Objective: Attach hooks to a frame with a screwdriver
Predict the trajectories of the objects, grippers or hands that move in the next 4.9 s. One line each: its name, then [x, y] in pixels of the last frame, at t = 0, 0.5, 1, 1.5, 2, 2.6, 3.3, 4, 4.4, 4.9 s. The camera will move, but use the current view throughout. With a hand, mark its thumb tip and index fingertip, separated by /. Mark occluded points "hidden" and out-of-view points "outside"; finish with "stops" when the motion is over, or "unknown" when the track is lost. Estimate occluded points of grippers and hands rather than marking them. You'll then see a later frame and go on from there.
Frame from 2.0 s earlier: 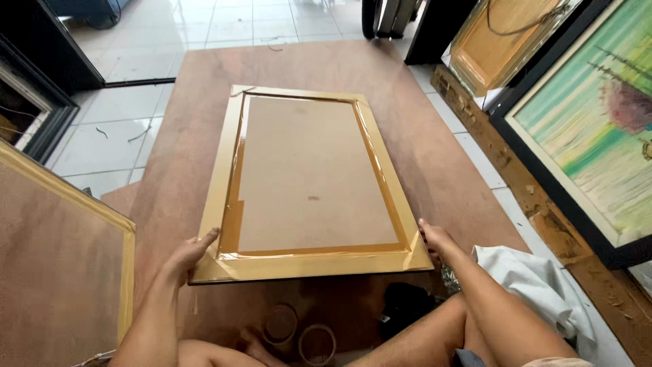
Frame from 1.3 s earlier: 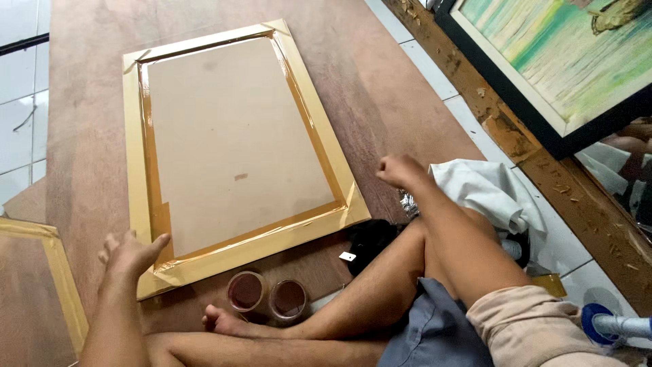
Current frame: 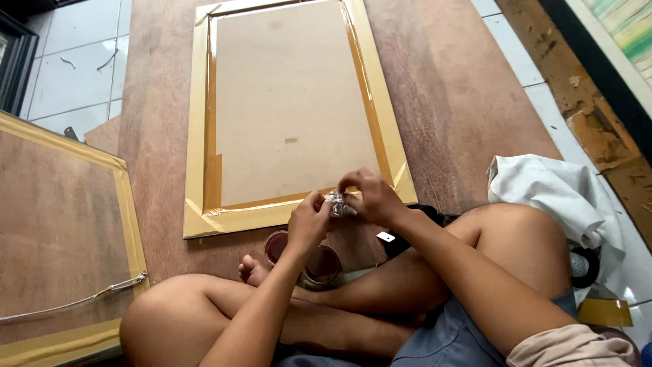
small clear plastic bag of metal hooks: [340, 205] [342, 203] [347, 215] [344, 216] [342, 217] [343, 217] [341, 219] [336, 218] stops
white cloth bag: [555, 199] [555, 199] [555, 199] [555, 199] [555, 199] [555, 199] [555, 199] [555, 199] [555, 199] [581, 195]
left hand: [328, 203]/[327, 212] [343, 216]/[340, 212] [337, 226]/[331, 188] [335, 227]/[336, 205] [332, 224]/[331, 201] [345, 199]/[339, 188] [341, 202]/[327, 190] [397, 152]/[395, 170] [595, 214]/[607, 220] [543, 206]/[539, 205]
right hand: [345, 197]/[342, 192] [343, 195]/[343, 194] [338, 207]/[341, 206] [361, 179]/[354, 180] [336, 212]/[340, 208] [350, 205]/[339, 179] [345, 203]/[335, 158] [466, 153]/[447, 130] [596, 237]/[585, 242] [587, 232]/[579, 232]

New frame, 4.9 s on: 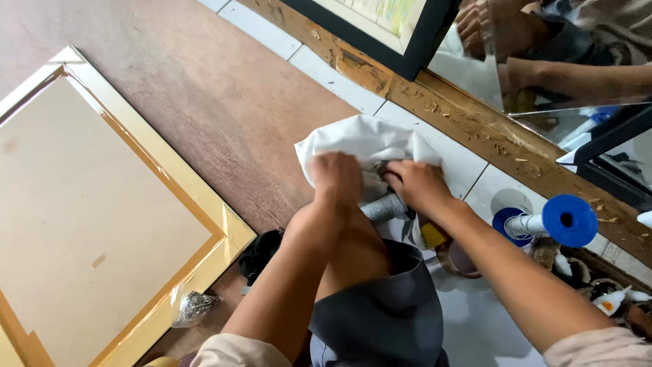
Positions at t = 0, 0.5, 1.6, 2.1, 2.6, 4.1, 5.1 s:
left hand: [346, 175]/[345, 172] [352, 178]/[349, 181] [372, 199]/[376, 200] [374, 202]/[375, 202] [368, 206]/[367, 195] [363, 176]/[366, 170] [353, 159]/[356, 162]
right hand: [387, 174]/[386, 175] [397, 167]/[405, 172] [413, 196]/[408, 192] [413, 196]/[414, 195] [400, 190]/[396, 189] [399, 183]/[413, 187] [391, 169]/[382, 151]

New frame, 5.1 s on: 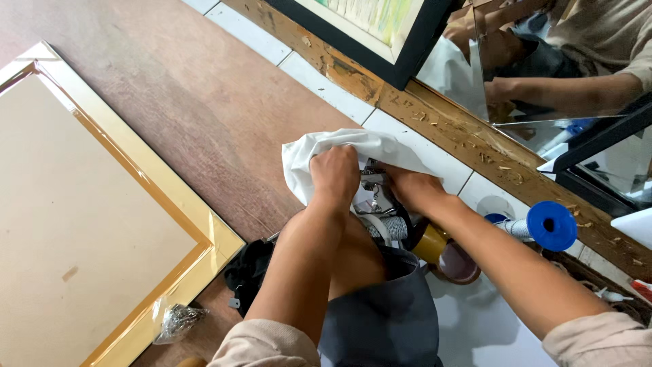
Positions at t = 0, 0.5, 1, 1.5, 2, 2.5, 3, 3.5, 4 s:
left hand: [344, 164]/[347, 167] [354, 166]/[356, 168] [356, 167]/[359, 171] [357, 171]/[359, 174] [359, 195]/[359, 200] [360, 198]/[359, 201] [365, 190]/[364, 194] [361, 193]/[362, 198] [366, 194]/[367, 195]
right hand: [382, 175]/[373, 157] [377, 177]/[376, 161] [379, 165]/[393, 157] [385, 166]/[398, 157] [384, 176]/[398, 165] [382, 177]/[396, 165] [386, 174]/[401, 161] [386, 176]/[401, 161] [382, 176]/[390, 153]

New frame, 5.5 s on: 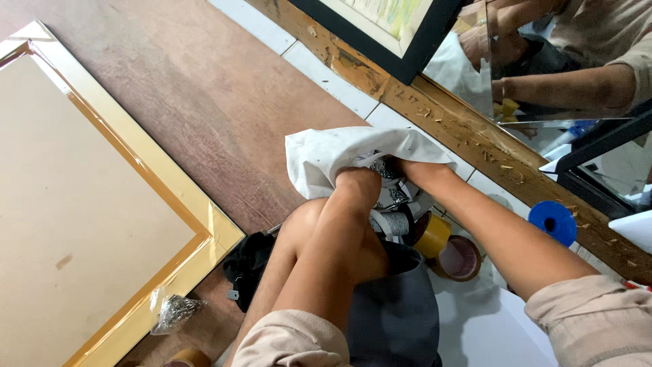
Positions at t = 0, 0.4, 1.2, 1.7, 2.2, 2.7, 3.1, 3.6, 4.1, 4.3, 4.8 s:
left hand: [369, 181]/[369, 185] [368, 187]/[369, 186] [366, 183]/[367, 187] [364, 188]/[365, 193] [368, 184]/[367, 188] [364, 192]/[364, 192] [365, 191]/[366, 193] [364, 191]/[365, 190] [363, 190]/[366, 189] [363, 187]/[364, 187] [345, 153]/[345, 154]
right hand: [395, 161]/[391, 134] [406, 151]/[385, 133] [400, 173]/[391, 139] [384, 159]/[409, 171] [377, 178]/[380, 178] [394, 169]/[398, 177] [387, 170]/[401, 178] [376, 166]/[391, 165] [395, 171]/[395, 177] [399, 166]/[398, 169] [370, 165]/[371, 164]

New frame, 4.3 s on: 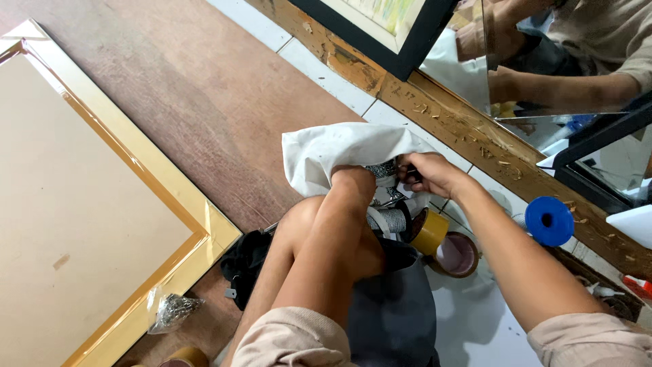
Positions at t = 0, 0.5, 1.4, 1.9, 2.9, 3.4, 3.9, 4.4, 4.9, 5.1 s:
tan picture frame with taped backing: [51, 214] [51, 214] [51, 214] [53, 215] [29, 235] stops
white cloth bag: [349, 146] [346, 139] [326, 172] stops
small metal ring hook: hidden hidden hidden [106, 351] [105, 329] [171, 222] [164, 224] stops
handful of metal hook and screws: hidden hidden outside outside [83, 347] [86, 344] [81, 343] hidden hidden hidden
black fabric pouch: [242, 262] [242, 262] [242, 262] [242, 262] [242, 262] [242, 262] [242, 262] [242, 262] [226, 290] [233, 276]
left hand: [363, 185]/[364, 185] [344, 152]/[344, 152] [62, 358]/[78, 345] outside/[47, 327] [42, 346]/[73, 304] [50, 343]/[76, 303] [28, 355]/[66, 302] [58, 326]/[78, 315] [87, 304]/[102, 299] [96, 299]/[111, 294]
right hand: [399, 164]/[398, 167] [369, 163]/[370, 163] outside [184, 229]/[199, 208] [85, 334]/[86, 327] [153, 233]/[172, 213] outside [66, 339]/[48, 338] [234, 311]/[246, 282] [257, 313]/[254, 270]

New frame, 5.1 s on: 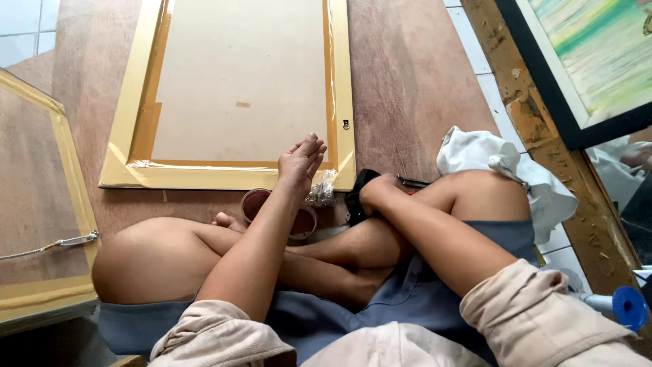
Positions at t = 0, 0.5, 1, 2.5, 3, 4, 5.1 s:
white cloth bag: [499, 163] [499, 163] [499, 163] [514, 176] [508, 186] stops
screwdriver with red and black handle: hidden [411, 199] [411, 199] hidden hidden [481, 102] [385, 108]
handful of metal hook and screws: hidden hidden hidden hidden hidden [353, 169] [349, 124]
black fabric pouch: [360, 194] [357, 198] [363, 189] [377, 184] stops
left hand: [315, 133]/[314, 138] [313, 139]/[312, 145] [316, 140]/[312, 145] [571, 164]/[578, 171] [524, 164]/[516, 179] [365, 143]/[369, 141] [347, 112]/[352, 111]
right hand: [369, 227]/[376, 201] [348, 232]/[376, 216] [344, 234]/[367, 212] [536, 199]/[537, 202] [495, 157]/[474, 153] [475, 106]/[464, 109] [394, 124]/[390, 107]

